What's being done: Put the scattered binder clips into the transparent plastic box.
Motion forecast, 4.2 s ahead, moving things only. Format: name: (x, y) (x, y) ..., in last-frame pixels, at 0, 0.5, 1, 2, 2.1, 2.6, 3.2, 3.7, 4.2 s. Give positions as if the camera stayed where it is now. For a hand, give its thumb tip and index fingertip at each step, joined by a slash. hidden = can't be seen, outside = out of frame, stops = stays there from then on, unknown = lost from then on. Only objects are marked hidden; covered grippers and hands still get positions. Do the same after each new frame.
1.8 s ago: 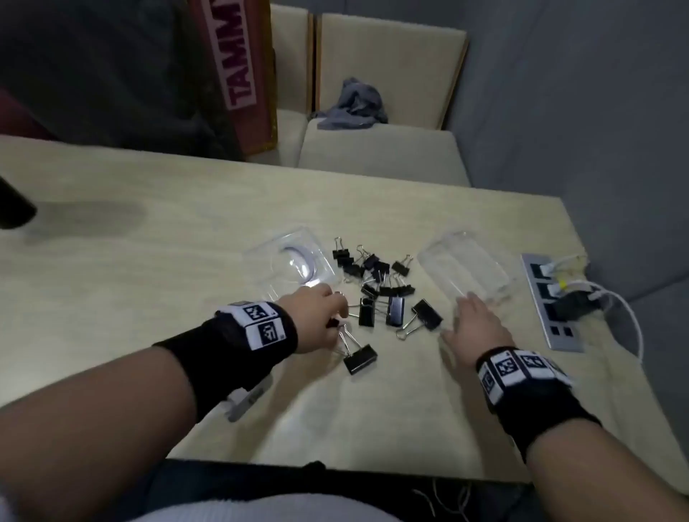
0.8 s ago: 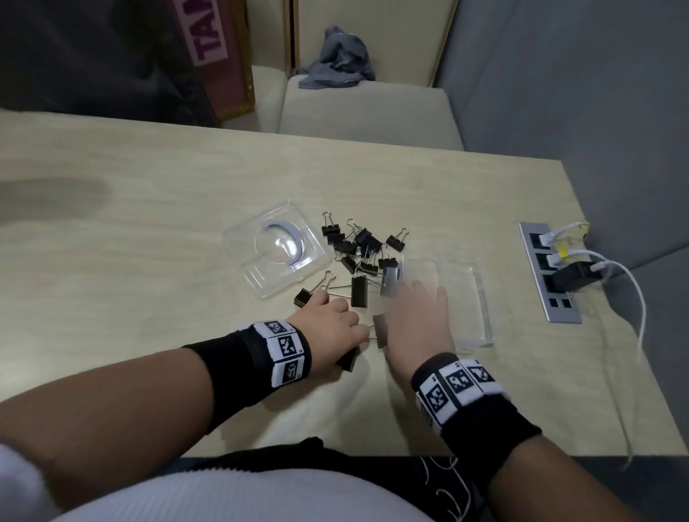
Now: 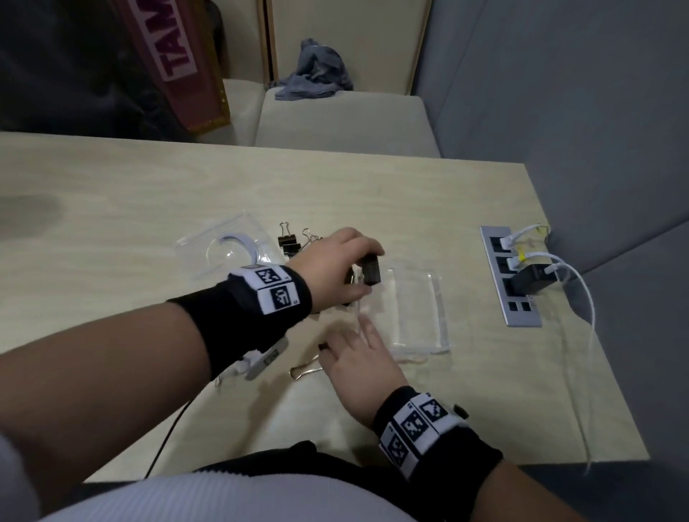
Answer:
transparent plastic box: (404, 310) (404, 310) (398, 315) (396, 318) stops
large black binder clip: (324, 348) (396, 356) (384, 352) (384, 361) stops
large black binder clip: (370, 269) (367, 324) stops
large black binder clip: (341, 296) (342, 301) (350, 298) (369, 292) (371, 306) hidden hidden hidden (363, 293)
large black binder clip: (310, 301) (310, 301) (310, 301) (310, 301) (310, 301) (310, 301) (274, 316) (349, 306) (356, 301)
large black binder clip: hidden hidden hidden hidden hidden (321, 277) (327, 285) (408, 347) (389, 353)
left hand: (367, 287)/(380, 250) (345, 309)/(355, 284) (354, 327)/(347, 311) (374, 286)/(350, 286) (366, 290)/(349, 288) (258, 345)/(268, 301) (277, 329)/(265, 307) (341, 301)/(362, 287) (338, 300)/(363, 297)
right hand: (340, 366)/(332, 360) (387, 369)/(393, 354) (381, 363)/(384, 364) (397, 335)/(393, 325) (392, 331)/(387, 321) (325, 263)/(319, 257) (318, 295)/(318, 271) (396, 358)/(404, 340) (377, 361)/(392, 351)

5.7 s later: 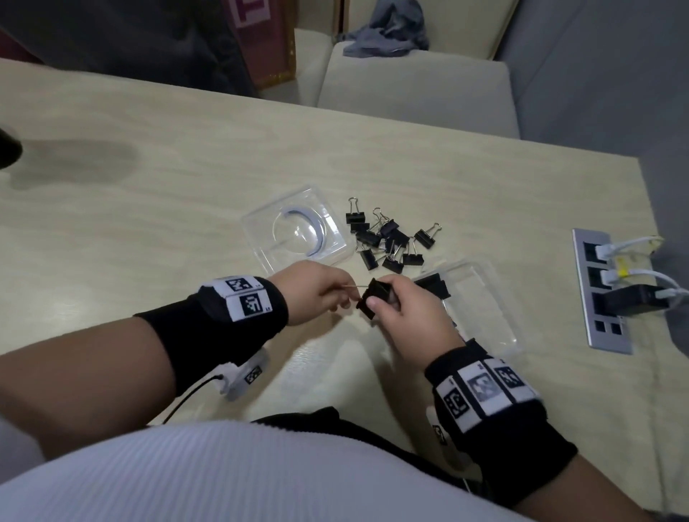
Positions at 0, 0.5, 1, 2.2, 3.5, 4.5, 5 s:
large black binder clip: (376, 297) (440, 336) (465, 342) (429, 364) stops
small black binder clip: (424, 239) (424, 239) (424, 239) (426, 238) (465, 331) stops
small black binder clip: (369, 259) hidden hidden (384, 262) (420, 279) stops
small black binder clip: (412, 259) (412, 259) (412, 259) (412, 259) hidden (485, 256) (464, 277)
small black binder clip: (389, 228) (389, 228) (389, 228) hidden hidden (421, 249) (425, 297)
left hand: (346, 296)/(358, 296) (418, 307)/(417, 309) (407, 309)/(408, 293) (363, 272)/(382, 249) (421, 263)/(432, 248) (402, 226)/(413, 213) (424, 272)/(432, 255)
right hand: (371, 297)/(371, 287) (433, 333)/(434, 330) (462, 335)/(464, 331) (451, 245)/(433, 226) (445, 250)/(428, 251) (479, 259)/(475, 252) (475, 295)/(465, 290)

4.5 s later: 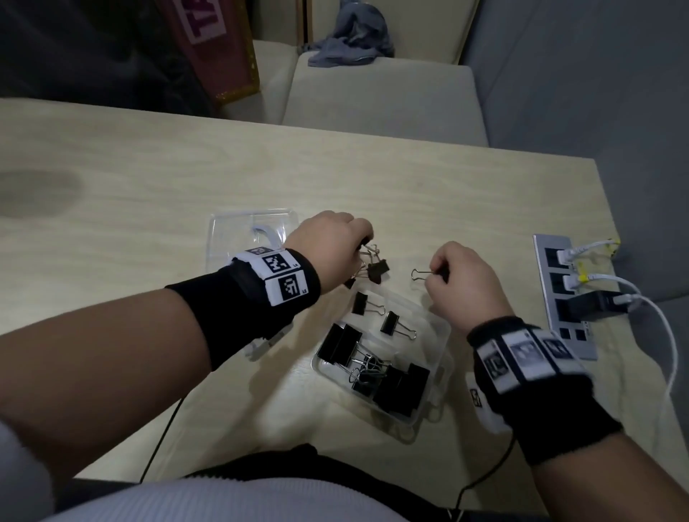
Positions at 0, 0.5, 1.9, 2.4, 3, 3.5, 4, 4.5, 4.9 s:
small black binder clip: (441, 272) (421, 295) (402, 338) stops
small black binder clip: (377, 269) (387, 323) stops
small black binder clip: (356, 258) (356, 258) (356, 258) (385, 279) (447, 288) (408, 324) (404, 339) stops
small black binder clip: hidden hidden (351, 277) (357, 279) (350, 279) (348, 282) (330, 276) (310, 270) (310, 253)
left hand: (354, 248)/(367, 233) (380, 294)/(389, 274) (342, 247)/(344, 243) (359, 263)/(373, 255) (337, 273)/(337, 268) (337, 282)/(315, 278) (372, 264)/(369, 265) (310, 275)/(304, 264) (326, 263)/(312, 249)
right hand: (436, 276)/(431, 269) (432, 315)/(423, 310) (414, 319)/(414, 318) (403, 275)/(379, 269) (435, 290)/(438, 285) (409, 320)/(419, 313) (412, 285)/(412, 285) (347, 279)/(346, 269) (363, 260)/(361, 253)

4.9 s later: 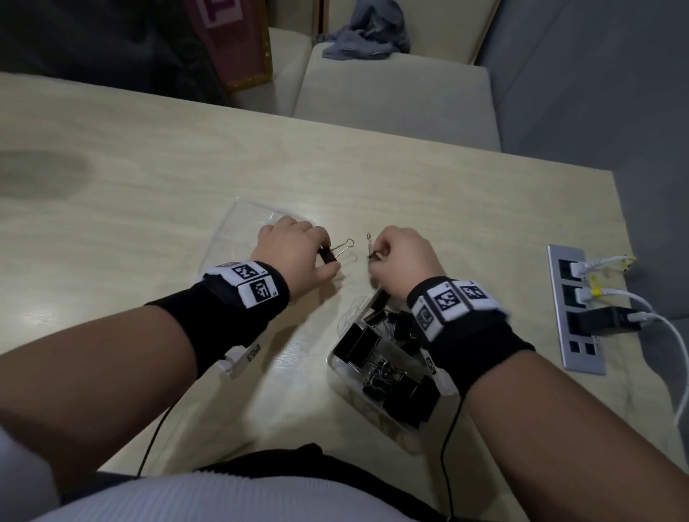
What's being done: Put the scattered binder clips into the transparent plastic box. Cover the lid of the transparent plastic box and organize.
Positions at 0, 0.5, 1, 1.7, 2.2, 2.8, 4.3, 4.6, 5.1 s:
transparent plastic box: (392, 363) (392, 363) (392, 363) (392, 363) (395, 356) (378, 330) stops
transparent lid with handle: (254, 241) (254, 241) (254, 241) (254, 241) (259, 242) (288, 252) (376, 314) stops
small black binder clip: hidden hidden (332, 294) (404, 321) (377, 368) (377, 368) hidden hidden hidden
small black binder clip: (327, 254) (389, 315) (397, 348) (397, 348) (397, 348) (397, 348) hidden hidden hidden
left hand: (340, 264)/(326, 249) (394, 324)/(387, 293) (320, 284)/(321, 276) (390, 283)/(391, 281) (319, 265)/(318, 232) (272, 265)/(271, 262) (356, 326)/(359, 310) (350, 329)/(358, 312) (345, 291)/(367, 256)
right hand: (377, 263)/(376, 255) (431, 294)/(419, 292) (435, 317)/(426, 315) (464, 335)/(458, 333) (464, 376)/(476, 380) (448, 329)/(442, 340) (436, 329)/(423, 337) (429, 332)/(422, 341) (428, 335)/(425, 342)

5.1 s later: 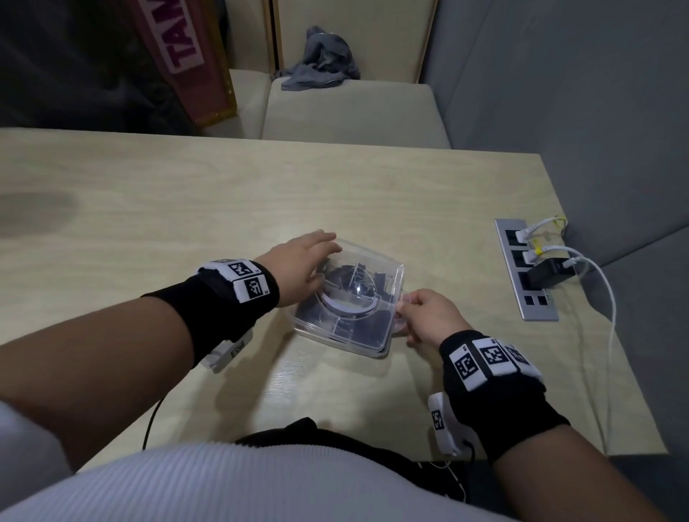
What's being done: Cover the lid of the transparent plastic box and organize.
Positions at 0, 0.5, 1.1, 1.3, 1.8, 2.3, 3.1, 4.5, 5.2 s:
left hand: (321, 274)/(337, 242) (319, 283)/(320, 250) (320, 281)/(291, 295) (320, 282)/(290, 296) (321, 277)/(298, 285) (303, 268)/(301, 280) (300, 276)/(299, 282) (330, 305)/(358, 281) (331, 324)/(342, 311)
right hand: (399, 303)/(398, 310) (404, 307)/(393, 316) (407, 302)/(403, 317) (392, 300)/(403, 315) (394, 284)/(406, 293) (406, 287)/(402, 291) (329, 337)/(341, 271) (384, 287)/(408, 294) (387, 284)/(410, 283)

